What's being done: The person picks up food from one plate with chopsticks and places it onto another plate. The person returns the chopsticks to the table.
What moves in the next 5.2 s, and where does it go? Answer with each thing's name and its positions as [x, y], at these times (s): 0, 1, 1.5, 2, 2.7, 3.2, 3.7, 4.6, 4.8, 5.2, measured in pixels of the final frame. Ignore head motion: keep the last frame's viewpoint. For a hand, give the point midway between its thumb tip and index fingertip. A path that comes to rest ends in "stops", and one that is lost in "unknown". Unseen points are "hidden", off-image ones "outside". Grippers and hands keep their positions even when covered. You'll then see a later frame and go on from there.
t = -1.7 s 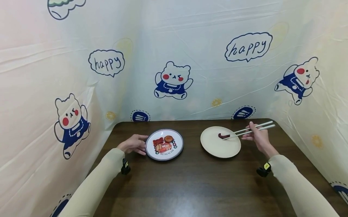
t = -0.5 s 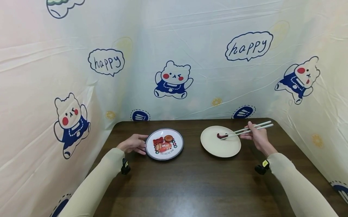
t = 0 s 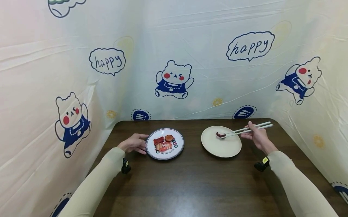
pair of pale green chopsticks: [248, 130] [241, 126] [238, 125] [237, 125] [233, 125] [229, 124] [226, 123] [220, 121] [218, 121] [214, 122]
dark red curved food piece: [220, 136] [217, 133] [215, 133] [214, 133] [210, 133] [207, 133] [205, 132] [198, 131] [196, 131] [193, 132]
right hand: [243, 125] [238, 121] [234, 119] [233, 119] [229, 119] [225, 118] [223, 117] [216, 115] [215, 115] [211, 115]

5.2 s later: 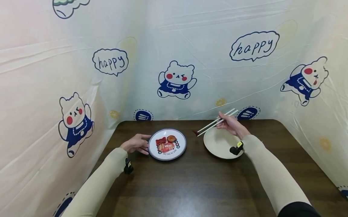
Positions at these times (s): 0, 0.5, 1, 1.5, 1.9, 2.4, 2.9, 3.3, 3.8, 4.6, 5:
pair of pale green chopsticks: [217, 122] [212, 122] [208, 122] [202, 123] [200, 125] [196, 128] [196, 129] [193, 130] stops
dark red curved food piece: [196, 133] [192, 133] [187, 134] [183, 136] [181, 138] [178, 143] [177, 145] [177, 147] stops
right hand: [214, 116] [209, 116] [204, 116] [199, 117] [196, 118] [192, 121] [190, 123] [187, 124] [184, 124] stops

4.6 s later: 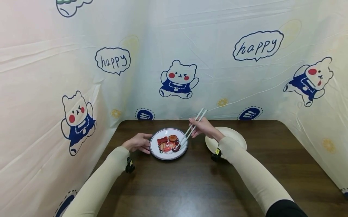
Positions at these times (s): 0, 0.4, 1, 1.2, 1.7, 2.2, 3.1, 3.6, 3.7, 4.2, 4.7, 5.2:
pair of pale green chopsticks: [191, 129] [193, 129] [196, 130] [198, 130] [202, 130] [209, 130] [209, 139] [204, 152] [202, 153] [201, 158] [199, 160] [198, 163]
right hand: [184, 123] [185, 123] [190, 124] [193, 123] [198, 123] [204, 124] [197, 138] [192, 152] [191, 154] [191, 160] [194, 163] [192, 165]

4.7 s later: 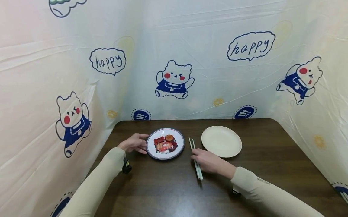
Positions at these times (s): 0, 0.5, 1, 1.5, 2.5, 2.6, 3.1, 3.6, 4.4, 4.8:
right hand: [190, 162] [189, 164] [188, 165] [189, 166] [189, 166] [189, 166] [188, 166] [190, 166] [188, 168] [188, 169]

